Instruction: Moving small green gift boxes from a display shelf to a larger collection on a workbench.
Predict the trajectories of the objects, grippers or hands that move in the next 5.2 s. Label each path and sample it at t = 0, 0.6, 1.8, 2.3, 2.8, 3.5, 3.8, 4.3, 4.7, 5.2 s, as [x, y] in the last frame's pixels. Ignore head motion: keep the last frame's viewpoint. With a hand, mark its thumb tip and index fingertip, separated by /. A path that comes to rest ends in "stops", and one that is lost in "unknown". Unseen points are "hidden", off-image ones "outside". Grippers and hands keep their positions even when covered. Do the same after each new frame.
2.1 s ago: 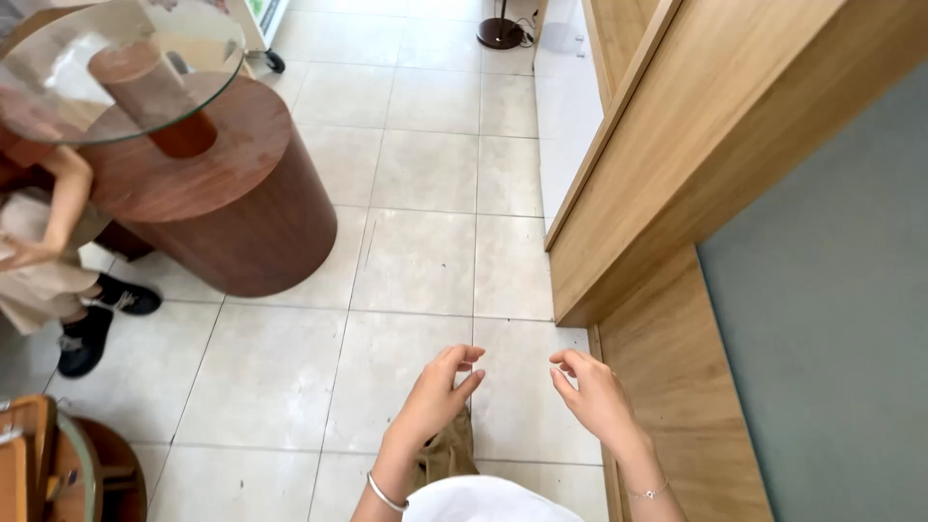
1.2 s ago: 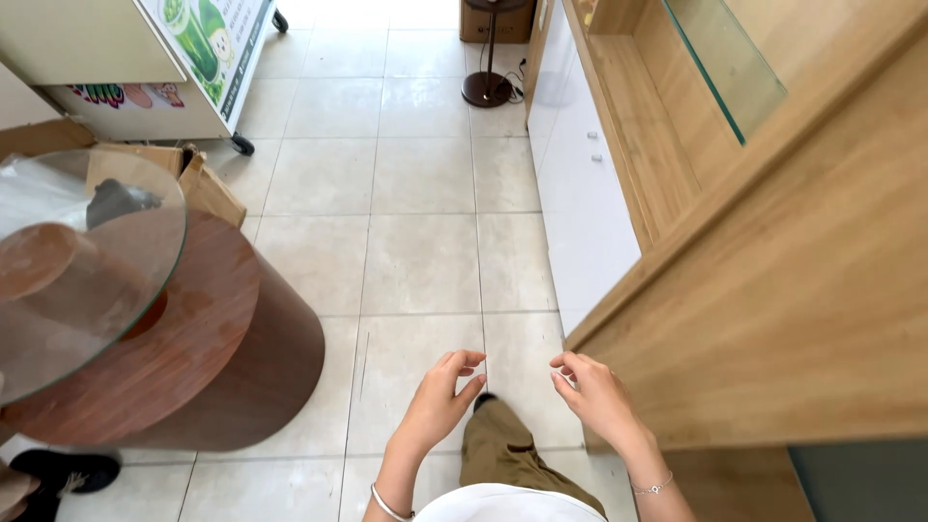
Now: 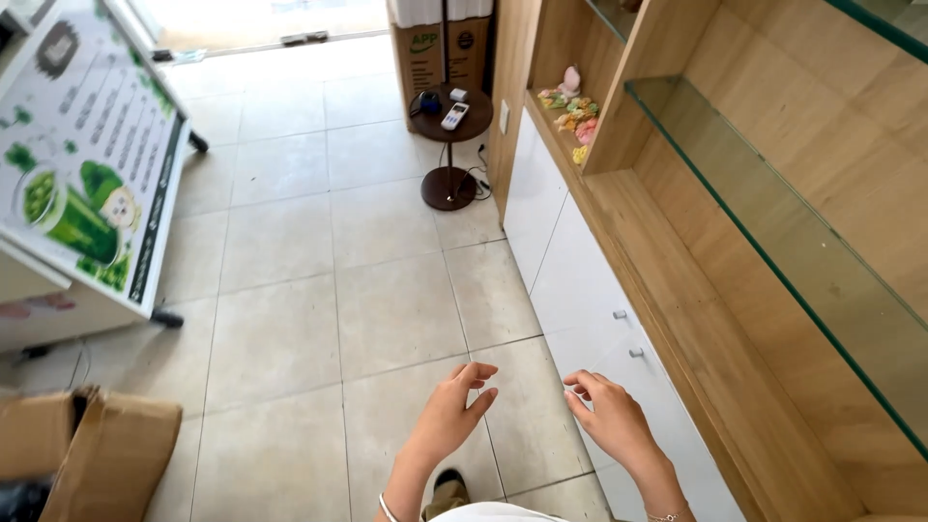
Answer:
left hand: [493, 388]/[492, 374] [545, 233]/[548, 224] outside outside outside outside outside outside outside outside
right hand: [570, 394]/[568, 387] [602, 233]/[603, 233] outside outside outside outside outside outside outside outside

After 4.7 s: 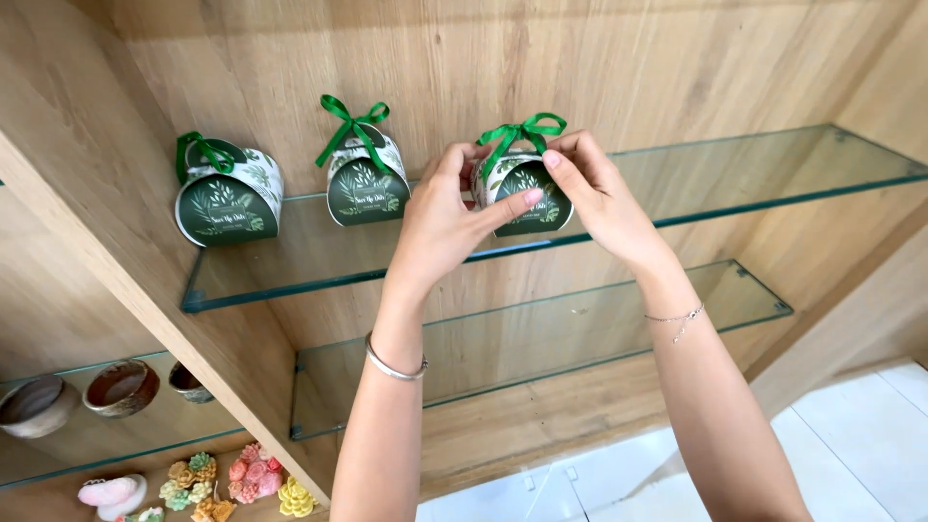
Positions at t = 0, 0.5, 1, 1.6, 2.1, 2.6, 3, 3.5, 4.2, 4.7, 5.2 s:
green gift box with ribbon bow: [523, 190] [602, 265] [749, 453] outside outside outside outside outside outside outside outside
left hand: [538, 201]/[486, 154] [600, 259]/[576, 221] [743, 456]/[722, 394] outside outside outside outside outside outside outside outside
right hand: [553, 158]/[548, 159] [659, 233]/[625, 218] [777, 484]/[780, 429] outside outside outside outside outside outside outside outside

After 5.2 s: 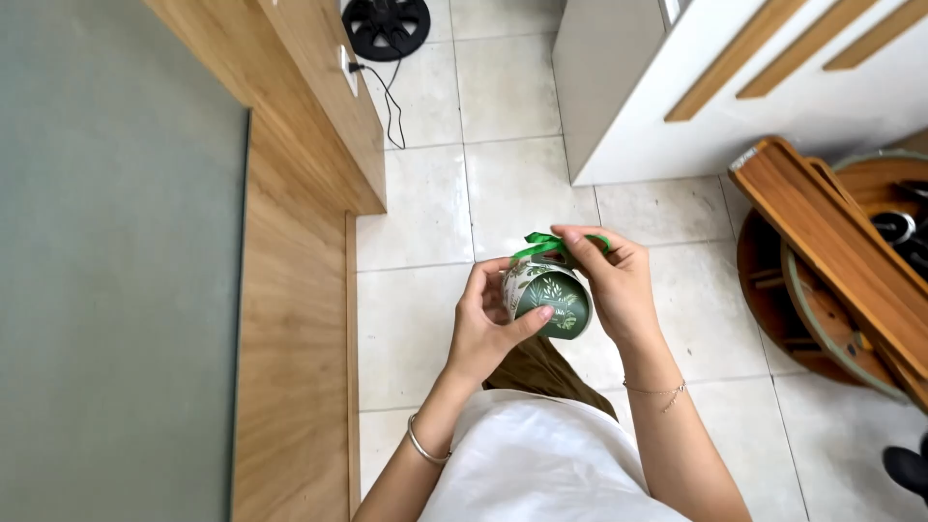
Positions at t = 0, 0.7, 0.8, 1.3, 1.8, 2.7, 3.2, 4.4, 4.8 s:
green gift box with ribbon bow: [547, 296] [580, 31] [579, 2] outside outside outside outside outside outside
left hand: [547, 311]/[520, 263] [582, 31]/[558, 17] outside outside outside outside outside outside outside
right hand: [572, 236]/[557, 231] outside/[588, 2] outside outside outside outside outside outside outside

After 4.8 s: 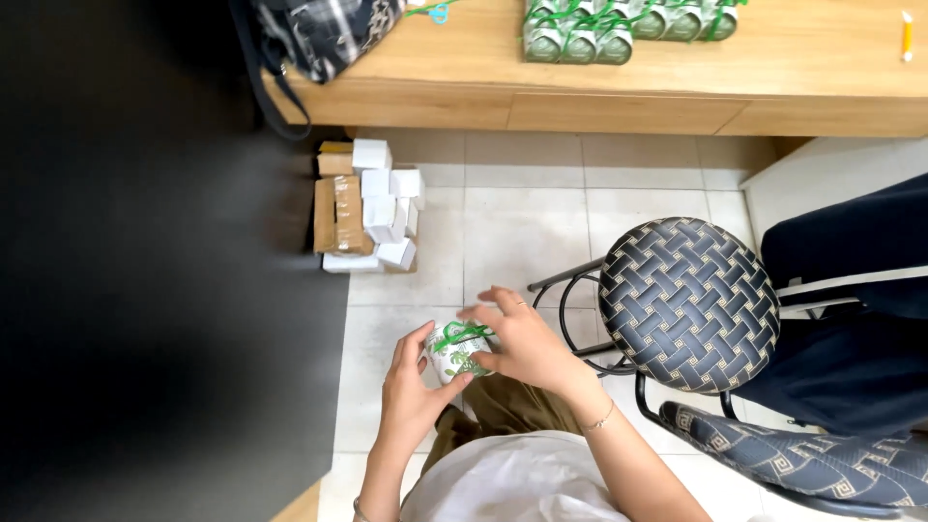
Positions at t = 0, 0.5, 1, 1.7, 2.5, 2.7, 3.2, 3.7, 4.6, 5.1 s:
green gift box with ribbon bow: [461, 349] [474, 212] [553, 128] [622, 29] [648, 27] [642, 34] [643, 33] outside hidden hidden
left hand: [469, 375]/[432, 322] [484, 234]/[447, 183] [553, 151]/[542, 100] [553, 35]/[558, 14] [586, 9]/[583, 3] [599, 8]/[595, 0] [613, 23]/[603, 16] [597, 2]/outside [398, 238]/[382, 241] [400, 408]/[393, 421]
right hand: [479, 359]/[463, 314] [494, 218]/[480, 189] [567, 141]/[567, 114] [629, 40]/[638, 11] [661, 36]/[659, 14] [649, 46]/[649, 21] [645, 53]/[651, 12] outside [387, 145]/[375, 145] [313, 352]/[305, 362]

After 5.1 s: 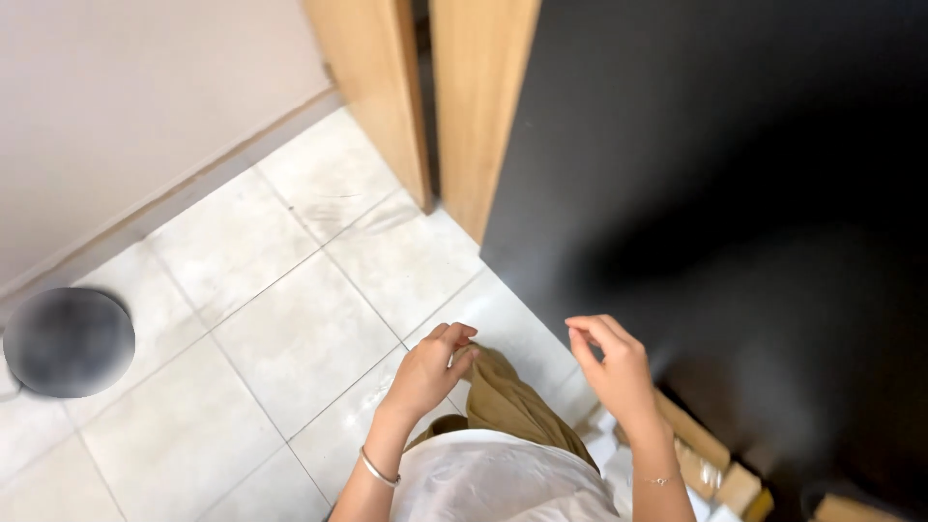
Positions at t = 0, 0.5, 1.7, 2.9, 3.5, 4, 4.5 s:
left hand: [475, 352]/[471, 338] [383, 263]/[375, 256] outside outside outside outside outside
right hand: [573, 334]/[570, 322] [434, 206]/[427, 201] outside outside outside outside outside

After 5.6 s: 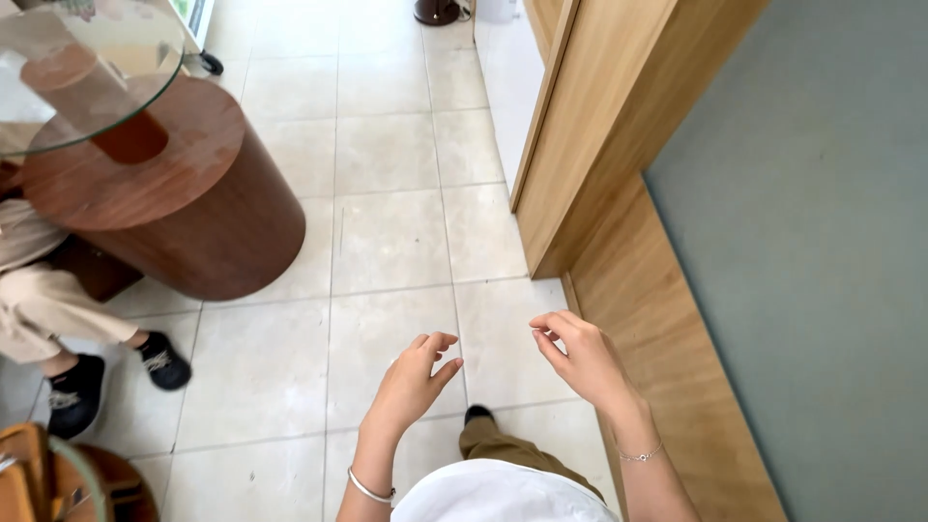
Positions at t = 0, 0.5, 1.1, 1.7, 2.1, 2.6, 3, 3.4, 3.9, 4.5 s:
left hand: [460, 359]/[453, 345] [473, 206]/[465, 202] [421, 28]/[418, 29] outside outside outside outside outside outside outside
right hand: [538, 334]/[535, 328] [536, 185]/[535, 186] [470, 18]/[469, 19] outside outside outside outside outside outside outside

